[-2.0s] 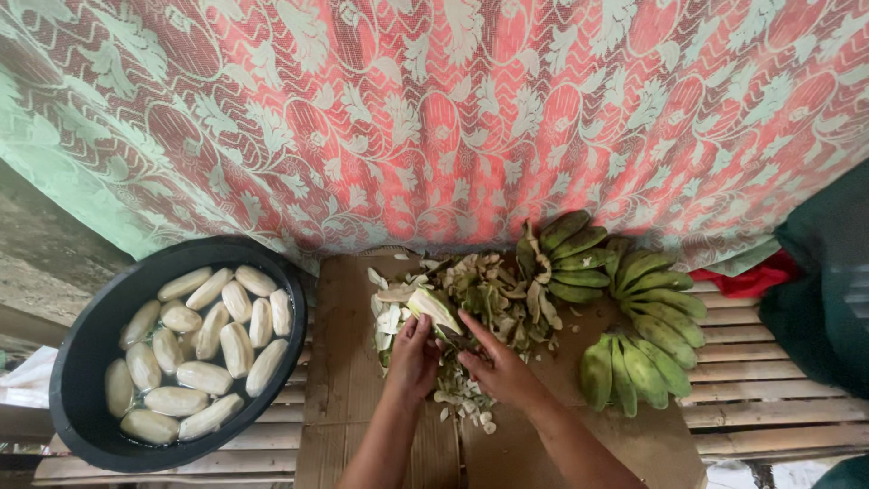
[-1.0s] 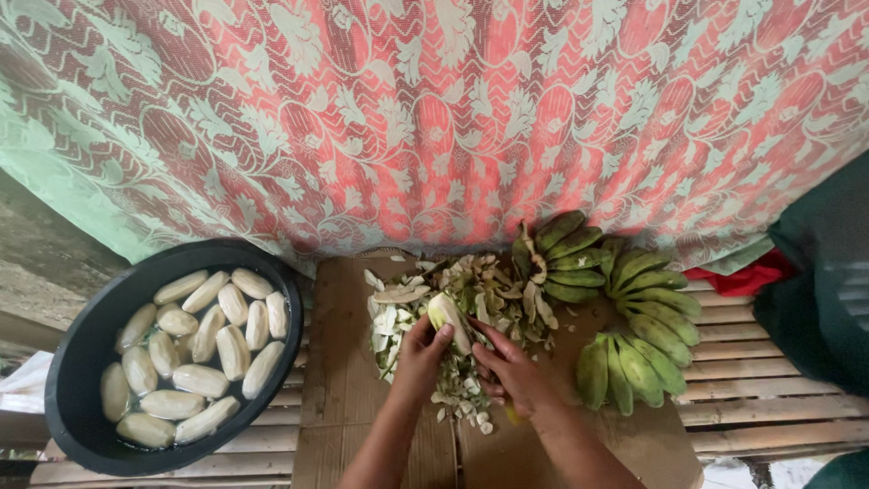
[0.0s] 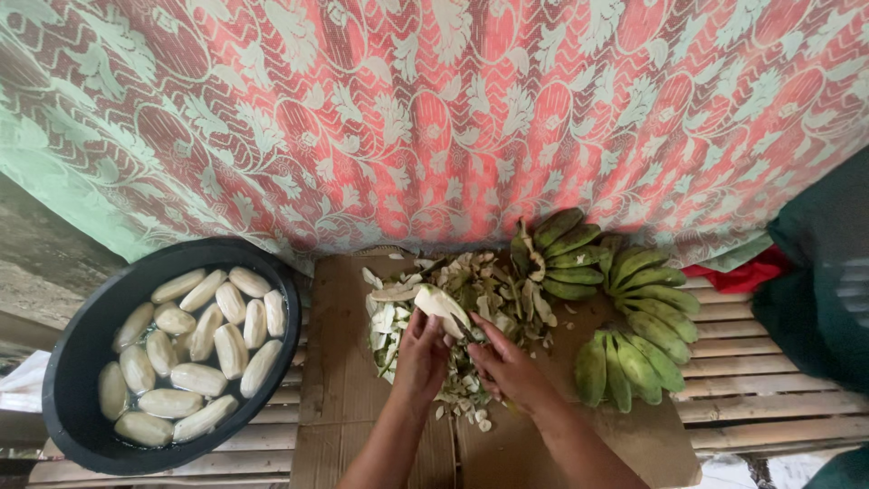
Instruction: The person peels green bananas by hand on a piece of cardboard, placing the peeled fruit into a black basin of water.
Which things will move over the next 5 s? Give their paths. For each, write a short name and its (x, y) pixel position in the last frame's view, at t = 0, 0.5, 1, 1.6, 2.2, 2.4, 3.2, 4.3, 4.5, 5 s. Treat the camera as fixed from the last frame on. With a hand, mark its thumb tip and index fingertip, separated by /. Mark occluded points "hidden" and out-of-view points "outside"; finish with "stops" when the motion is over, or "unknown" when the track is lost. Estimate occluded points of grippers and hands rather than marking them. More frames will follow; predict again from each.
partly peeled banana: (443, 311) (450, 320) (459, 323) (456, 339) (453, 338) (450, 332) (446, 340) (434, 311) (436, 308) (445, 314)
left hand: (432, 317)/(434, 297) (448, 325)/(442, 306) (462, 333)/(455, 312) (459, 342)/(450, 315) (455, 350)/(448, 315) (447, 339)/(445, 311) (436, 343)/(444, 316) (434, 316)/(437, 302) (435, 312)/(437, 298) (453, 323)/(451, 306)
right hand: (469, 347)/(474, 315) (483, 334)/(475, 319) (480, 341)/(479, 318) (484, 351)/(480, 321) (491, 338)/(474, 321) (484, 341)/(473, 317) (489, 339)/(469, 322) (461, 339)/(460, 311) (471, 338)/(462, 313) (473, 334)/(470, 310)

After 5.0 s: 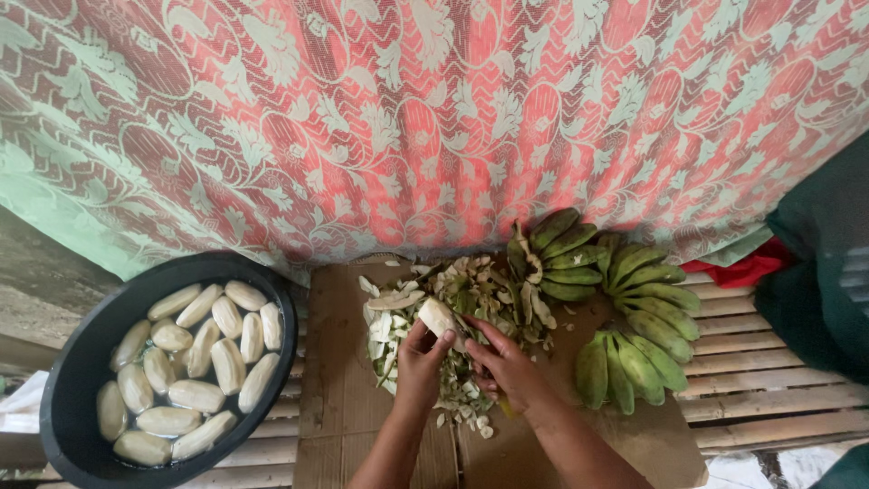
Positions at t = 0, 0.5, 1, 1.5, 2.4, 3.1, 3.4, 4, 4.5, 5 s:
yellow-handled knife: (485, 363) (494, 367) (494, 367) (496, 369) (494, 364) (505, 347) (481, 358) (489, 368) (502, 374) (492, 373)
left hand: (450, 332)/(447, 315) (445, 339)/(447, 319) (462, 342)/(455, 324) (455, 345)/(453, 322) (438, 324)/(435, 306) (418, 325)/(421, 304) (422, 319)/(425, 311) (428, 327)/(434, 313) (434, 331)/(441, 315) (455, 341)/(452, 324)
right hand: (470, 344)/(467, 319) (485, 347)/(469, 327) (483, 344)/(474, 326) (484, 347)/(473, 326) (472, 345)/(466, 320) (496, 324)/(490, 322) (463, 359)/(469, 315) (473, 354)/(467, 322) (488, 351)/(473, 331) (476, 356)/(470, 331)

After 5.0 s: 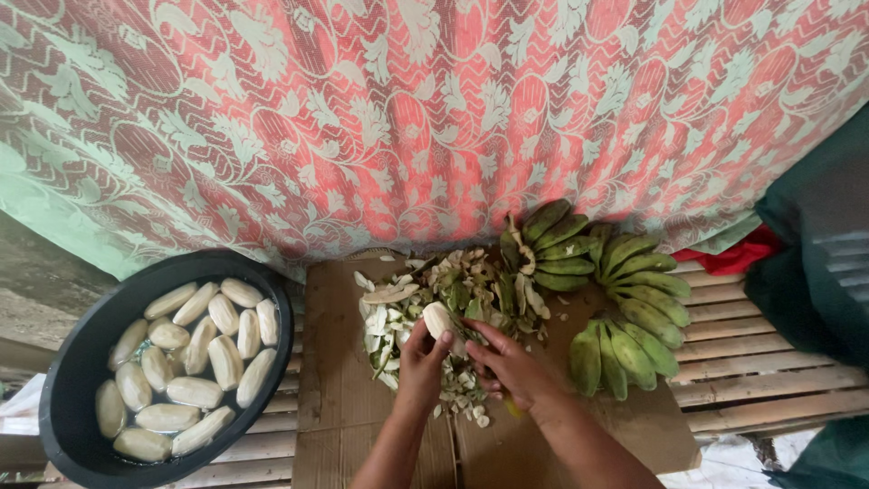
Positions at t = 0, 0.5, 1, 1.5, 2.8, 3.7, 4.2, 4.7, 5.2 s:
partly peeled banana: (443, 327) (433, 321) (448, 329) (433, 323) (452, 335) (460, 349) (463, 353) (433, 322) (431, 323)
yellow-handled knife: (487, 363) (511, 335) (486, 353) (492, 345) (485, 353) (498, 334) (502, 333) (474, 362) (498, 362)
left hand: (450, 331)/(447, 316) (426, 326)/(423, 301) (454, 338)/(438, 319) (426, 328)/(423, 305) (450, 339)/(448, 316) (446, 344)/(455, 320) (452, 347)/(461, 325) (427, 332)/(415, 307) (421, 332)/(416, 306)
right hand: (471, 345)/(465, 322) (494, 311)/(491, 288) (466, 335)/(459, 311) (475, 344)/(480, 309) (468, 347)/(468, 317) (478, 338)/(480, 292) (481, 336)/(474, 305) (458, 363)/(467, 324) (488, 342)/(481, 315)

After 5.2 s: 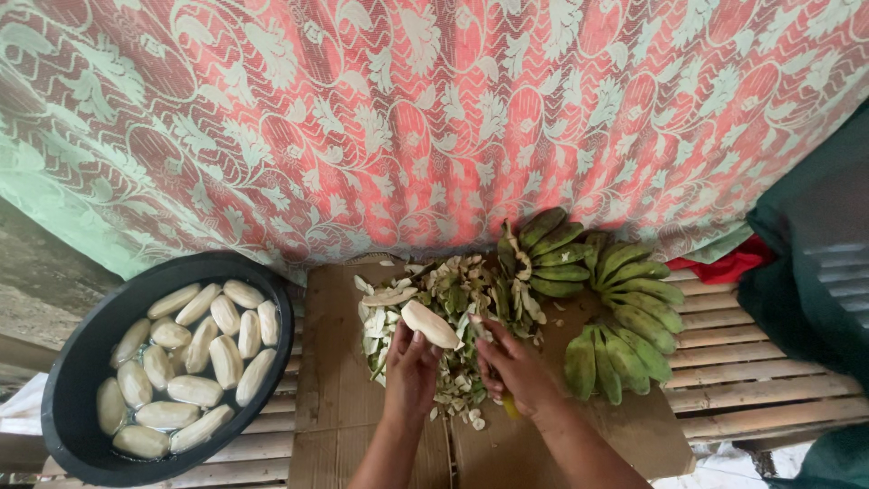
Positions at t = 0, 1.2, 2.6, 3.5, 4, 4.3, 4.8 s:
partly peeled banana: (429, 325) (442, 325) (463, 351) stops
yellow-handled knife: (494, 364) (486, 360) (501, 335) (497, 345) (490, 362) (503, 344) (488, 374)
left hand: (419, 333)/(415, 308) (428, 326)/(433, 309) (455, 342)/(461, 325) (450, 344)/(458, 329) stops
right hand: (484, 343)/(478, 318) (479, 364)/(473, 321) (484, 341)/(479, 307) (488, 354)/(485, 316) (476, 369)/(474, 321) (492, 350)/(492, 314) (469, 382)/(471, 322)

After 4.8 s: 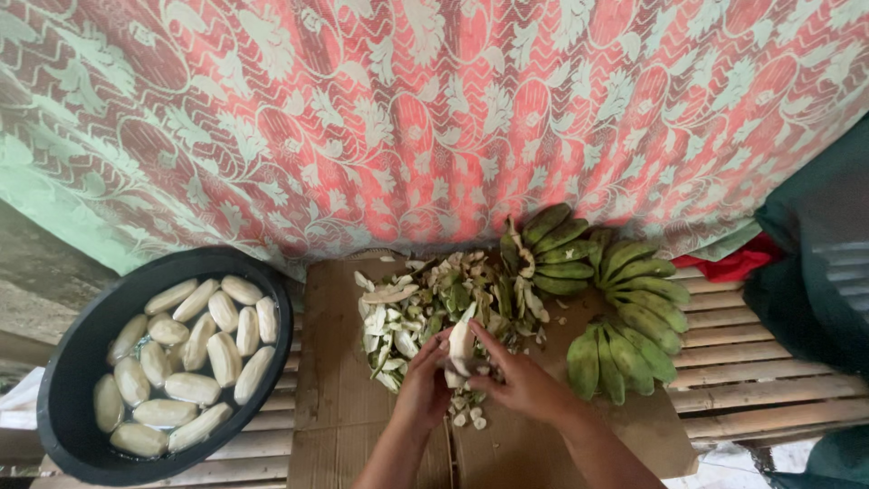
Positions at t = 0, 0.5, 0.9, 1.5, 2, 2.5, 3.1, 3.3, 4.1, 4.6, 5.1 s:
partly peeled banana: (460, 352) (463, 359) (452, 352) (452, 350) (448, 354) (454, 359) (446, 355) (447, 357) (449, 362) (453, 369) (445, 359)
yellow-handled knife: (489, 375) (502, 338) (489, 363) (480, 375) (494, 359) (489, 363) (495, 355) (477, 374) (488, 362) (495, 350) (485, 377)
right hand: (470, 384)/(471, 322) (484, 339)/(477, 315) (467, 371)/(468, 317) (465, 393)/(471, 327) (476, 364)/(485, 314) (470, 372)/(472, 320) (472, 359)/(470, 310) (463, 390)/(463, 329) (471, 370)/(468, 331) (473, 353)/(465, 327) (472, 390)/(469, 329)

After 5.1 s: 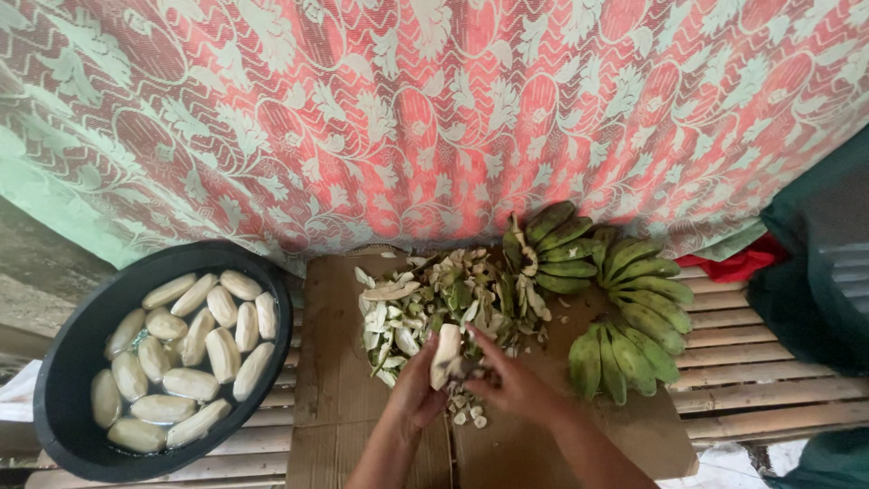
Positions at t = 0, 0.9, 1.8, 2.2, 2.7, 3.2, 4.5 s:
partly peeled banana: (445, 356) (451, 362) (446, 349) (452, 360) (454, 368) (450, 361) (434, 334)
yellow-handled knife: (486, 375) (503, 346) (476, 382) (493, 353) (490, 350) (507, 357) (490, 381)
left hand: (429, 336)/(458, 343) (438, 337)/(463, 343) (426, 337)/(454, 333) (437, 341)/(464, 346) (440, 341)/(465, 339) (428, 336)/(458, 338) (411, 327)/(426, 311)
right hand: (473, 387)/(470, 326) (485, 339)/(482, 313) (457, 396)/(461, 330) (476, 359)/(474, 320) (482, 365)/(468, 333) (492, 336)/(478, 318) (485, 355)/(464, 336)

